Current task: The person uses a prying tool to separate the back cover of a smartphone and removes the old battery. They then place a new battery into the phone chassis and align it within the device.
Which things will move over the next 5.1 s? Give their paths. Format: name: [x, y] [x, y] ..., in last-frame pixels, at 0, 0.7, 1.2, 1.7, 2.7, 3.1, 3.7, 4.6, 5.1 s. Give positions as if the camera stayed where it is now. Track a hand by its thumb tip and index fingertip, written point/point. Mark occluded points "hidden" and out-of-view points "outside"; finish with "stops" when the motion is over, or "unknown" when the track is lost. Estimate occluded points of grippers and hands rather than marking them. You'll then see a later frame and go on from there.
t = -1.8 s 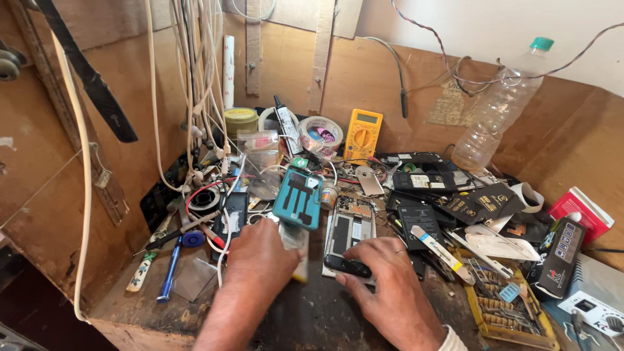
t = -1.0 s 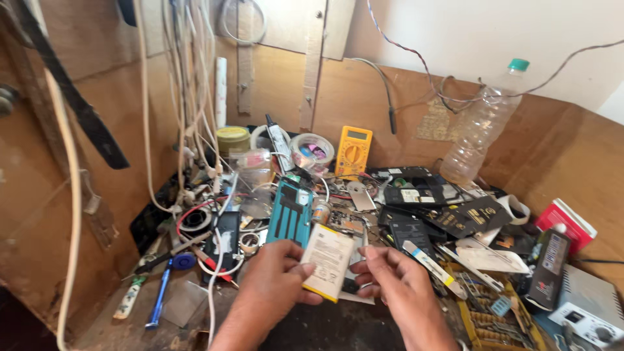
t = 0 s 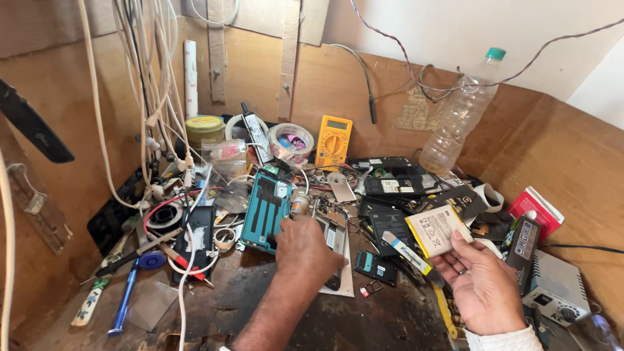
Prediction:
white phone battery with yellow edges: [438, 230] [405, 237] [388, 227] [344, 218] [343, 231] [341, 234] [344, 234] [343, 248] [342, 248]
opened smartphone chassis: [331, 246] [335, 220] [335, 227] [342, 228] [342, 229] [341, 229] [345, 228] [342, 240] [341, 240]
left hand: [340, 261]/[301, 229] [331, 220]/[331, 206] [315, 210]/[329, 204] [318, 208]/[334, 199] [326, 213]/[336, 197] [326, 209]/[338, 204] [332, 210]/[343, 207] [335, 214]/[338, 211] [333, 213]/[337, 209]
right hand: [458, 237]/[457, 236] [425, 238]/[426, 232] [406, 222]/[408, 213] [358, 211]/[364, 191] [352, 226]/[361, 205] [352, 226]/[372, 208] [356, 229]/[369, 212] [361, 223]/[357, 223] [362, 222]/[357, 219]

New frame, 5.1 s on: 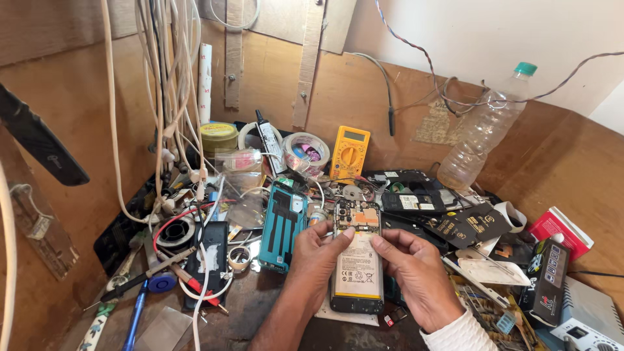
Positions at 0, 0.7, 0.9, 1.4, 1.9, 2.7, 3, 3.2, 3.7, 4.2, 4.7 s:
left hand: [349, 229]/[352, 225] [321, 212]/[366, 220] [313, 211]/[359, 217] [315, 211]/[356, 217] [314, 213]/[355, 220] [318, 211]/[364, 224] [316, 212]/[351, 219] stops
right hand: [379, 240]/[373, 236] [367, 241]/[370, 230] [367, 234]/[365, 219] [359, 240]/[353, 225] [356, 245]/[349, 231] [370, 235]/[369, 234] [368, 236]/[372, 232] [371, 237]/[371, 234] [368, 242]/[367, 236] [358, 238]/[362, 234] [356, 237]/[360, 233]

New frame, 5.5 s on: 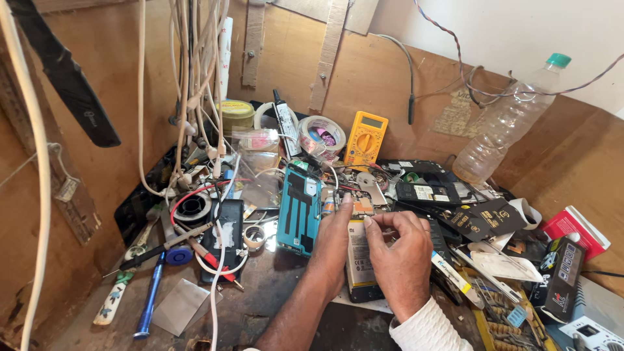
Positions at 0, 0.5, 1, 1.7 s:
left hand: [345, 199]/[366, 207] [356, 208]/[364, 208] stops

